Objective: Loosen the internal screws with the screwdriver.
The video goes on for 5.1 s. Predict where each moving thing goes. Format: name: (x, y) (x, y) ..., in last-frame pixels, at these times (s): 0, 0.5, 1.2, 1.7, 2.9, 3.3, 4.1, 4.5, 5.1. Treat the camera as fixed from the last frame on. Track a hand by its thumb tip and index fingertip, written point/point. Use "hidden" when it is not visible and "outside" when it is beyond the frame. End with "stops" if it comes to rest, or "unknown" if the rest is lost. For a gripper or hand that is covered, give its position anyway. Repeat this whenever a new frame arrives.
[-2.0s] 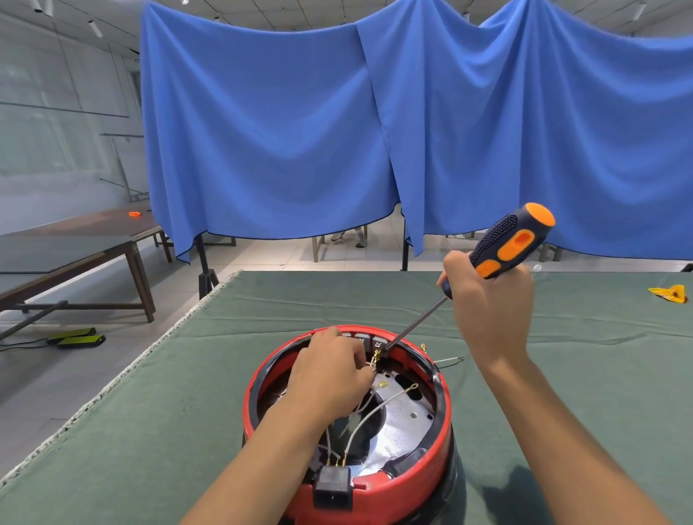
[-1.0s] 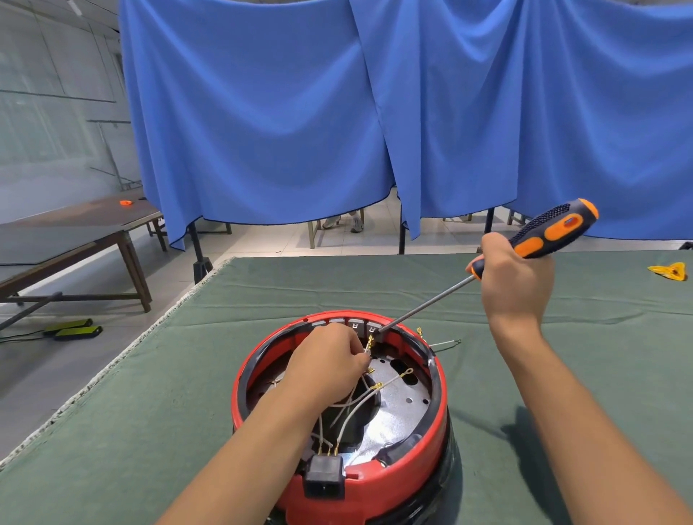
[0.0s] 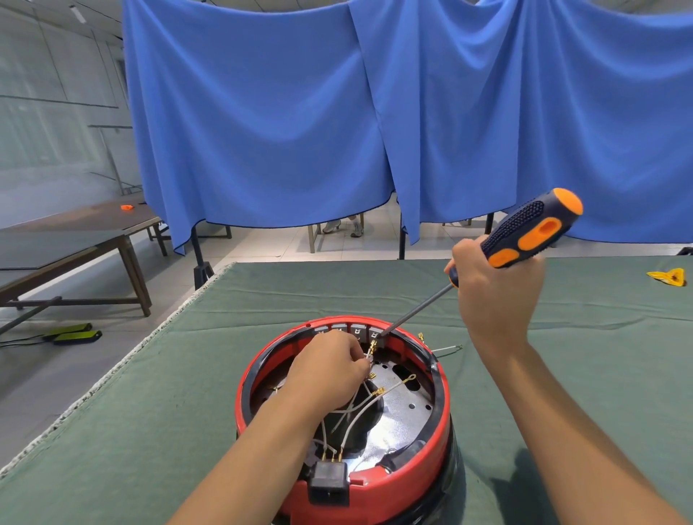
orange and black screwdriver: (502, 251) (479, 256) (501, 224) (521, 211) (486, 230) (491, 231) (528, 206) (395, 277) (390, 289)
short white wire with brass terminals: hidden hidden hidden hidden hidden hidden (327, 290) (351, 298) (349, 290)
left hand: (369, 352)/(367, 364) (366, 353)/(366, 362) (369, 354)/(367, 362) (367, 355)/(378, 354) (364, 350)/(367, 344) (385, 342)/(379, 361) (296, 278)/(297, 279) (317, 278)/(320, 282) (333, 281)/(340, 284)
right hand: (461, 246)/(467, 269) (446, 246)/(444, 272) (468, 231)/(466, 249) (483, 219)/(490, 240) (456, 237)/(469, 260) (460, 234)/(467, 260) (477, 172)/(473, 220) (369, 280)/(369, 274) (365, 302)/(397, 313)

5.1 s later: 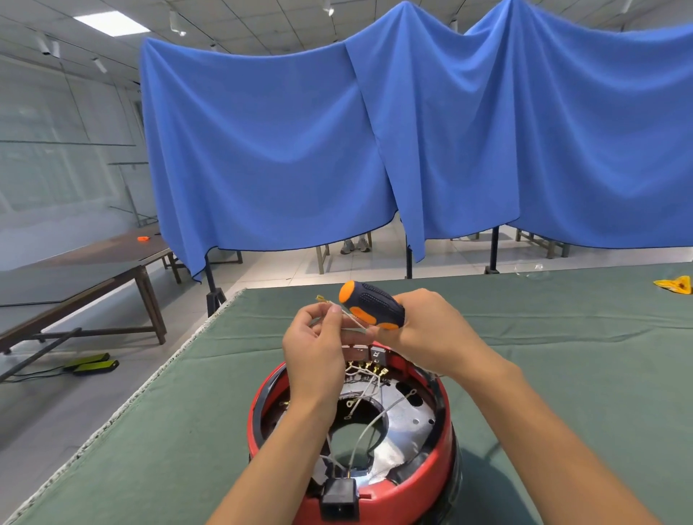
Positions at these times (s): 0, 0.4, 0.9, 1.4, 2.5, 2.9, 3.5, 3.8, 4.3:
orange and black screwdriver: (386, 312) (433, 302) (469, 261) (476, 249) (468, 282) (498, 272) (468, 272) (454, 283) (453, 291)
short white wire with brass terminals: (346, 314) (410, 308) (456, 391) stops
left hand: (333, 306)/(339, 309) (359, 339)/(370, 353) (354, 338)/(365, 352) (370, 368)/(370, 364) stops
right hand: (364, 325)/(392, 335) (430, 310)/(437, 311) (443, 252)/(468, 286) (441, 245)/(445, 278) (433, 279)/(442, 300) (466, 276)/(459, 292) (437, 267)/(444, 292) (421, 277)/(429, 299) (419, 285)/(426, 302)

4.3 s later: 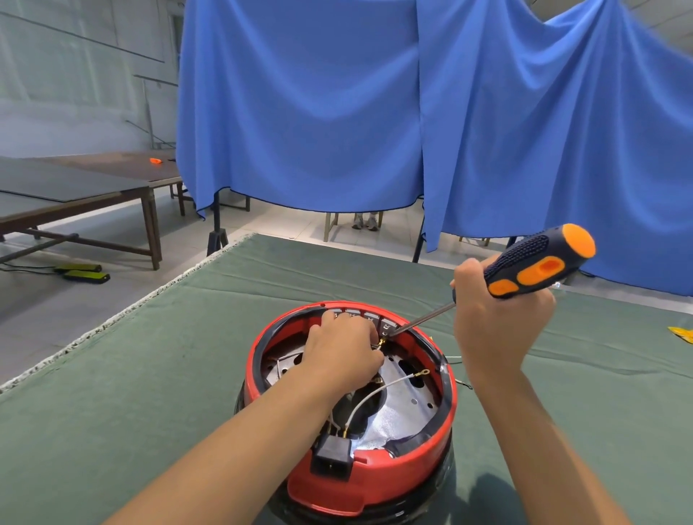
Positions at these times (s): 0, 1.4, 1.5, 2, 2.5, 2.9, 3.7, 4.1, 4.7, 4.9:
orange and black screwdriver: (502, 279) (546, 268) (539, 267) (523, 251) (536, 251) (494, 296) (539, 271) (521, 265) (545, 275) (550, 274)
left hand: (378, 342)/(376, 332) (376, 341)/(367, 325) (376, 343)/(371, 324) (375, 345)/(368, 324) (376, 346)/(370, 322) (376, 346)/(373, 324) (366, 344)/(364, 322) (371, 346)/(370, 325) stops
right hand: (469, 264)/(467, 285) (495, 263)/(488, 282) (489, 260)/(476, 280) (482, 248)/(465, 269) (491, 247)/(486, 267) (449, 277)/(454, 294) (493, 260)/(478, 281) (474, 255)/(464, 280) (499, 264)/(482, 284) (504, 266)/(499, 283)

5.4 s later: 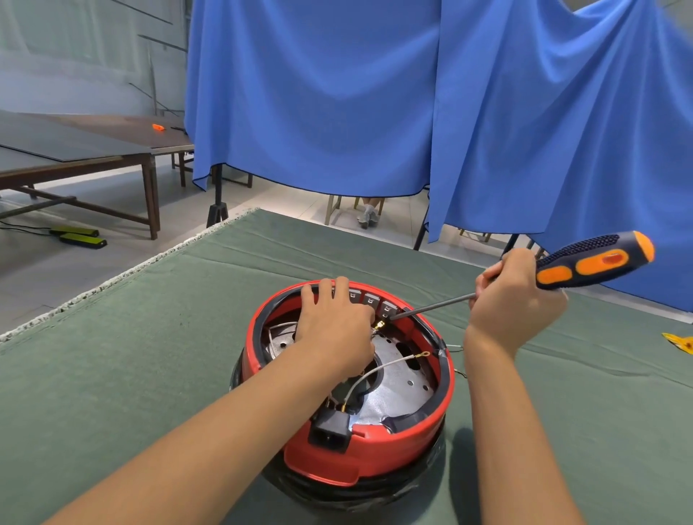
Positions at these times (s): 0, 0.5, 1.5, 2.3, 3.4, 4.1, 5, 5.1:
orange and black screwdriver: (551, 272) (554, 258) (554, 252) (525, 260) (528, 248) (516, 268) (530, 251) (529, 249)
left hand: (373, 332)/(373, 309) (370, 331)/(372, 310) (375, 327)/(376, 315) (356, 314)/(355, 306) (357, 322)/(359, 310) (357, 322)/(358, 310) (358, 321)/(358, 307) (359, 320)/(356, 303)
right hand: (503, 254)/(488, 275) (511, 250)/(501, 267) (511, 240)/(503, 262) (480, 243)/(467, 261) (488, 238)/(484, 257) (469, 247)/(468, 270) (487, 239)/(489, 257) (487, 240)/(488, 255)

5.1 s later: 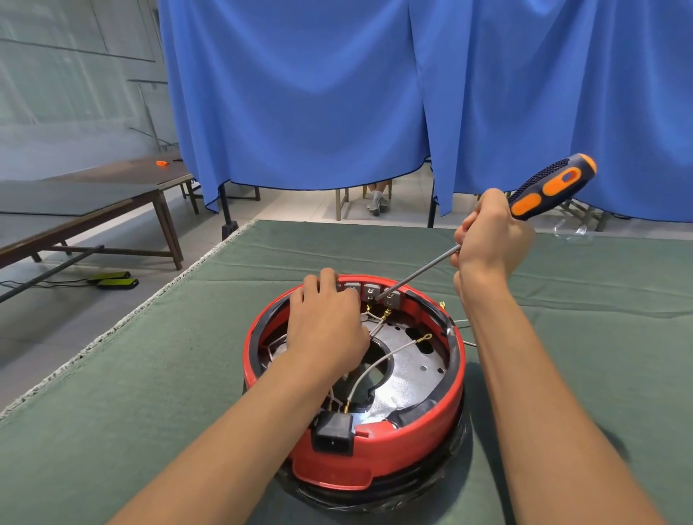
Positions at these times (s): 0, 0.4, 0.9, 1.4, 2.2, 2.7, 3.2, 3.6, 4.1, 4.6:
orange and black screwdriver: (524, 202) (528, 199) (504, 205) (518, 192) (503, 191) (513, 199) (517, 194) (515, 180) (515, 175) (504, 200)
left hand: (361, 312)/(357, 296) (359, 312)/(355, 292) (362, 312)/(361, 299) (360, 311)/(353, 292) (360, 311)/(355, 291) (364, 311)/(362, 296) (363, 313)/(357, 293) (359, 313)/(355, 292) (353, 299)/(355, 302) (345, 304)/(348, 287)
right hand: (478, 202)/(481, 218) (479, 193)/(479, 218) (453, 201)/(452, 222) (471, 192)/(474, 211) (456, 187)/(453, 210) (465, 196)/(464, 219) (474, 193)/(476, 213) (469, 183)/(479, 205) (462, 173)/(466, 198) (458, 197)/(442, 218)

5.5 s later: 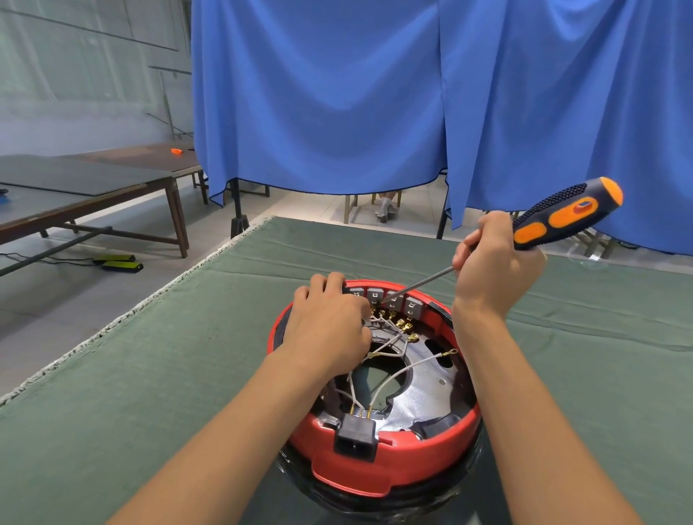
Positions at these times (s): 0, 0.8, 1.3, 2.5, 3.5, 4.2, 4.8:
orange and black screwdriver: (527, 231) (528, 213) (529, 215) (526, 209) (552, 198) (507, 205) (549, 230)
left hand: (369, 317)/(371, 300) (361, 312)/(355, 277) (357, 311)/(354, 280) (362, 308)/(366, 300) (358, 309)/(366, 299) (337, 305)/(339, 281) (350, 315)/(368, 277)
right hand: (477, 218)/(469, 236) (486, 212)/(486, 227) (488, 214)/(491, 227) (485, 211)/(485, 223) (499, 194)/(504, 212) (459, 199)/(458, 221) (499, 220)/(497, 241)

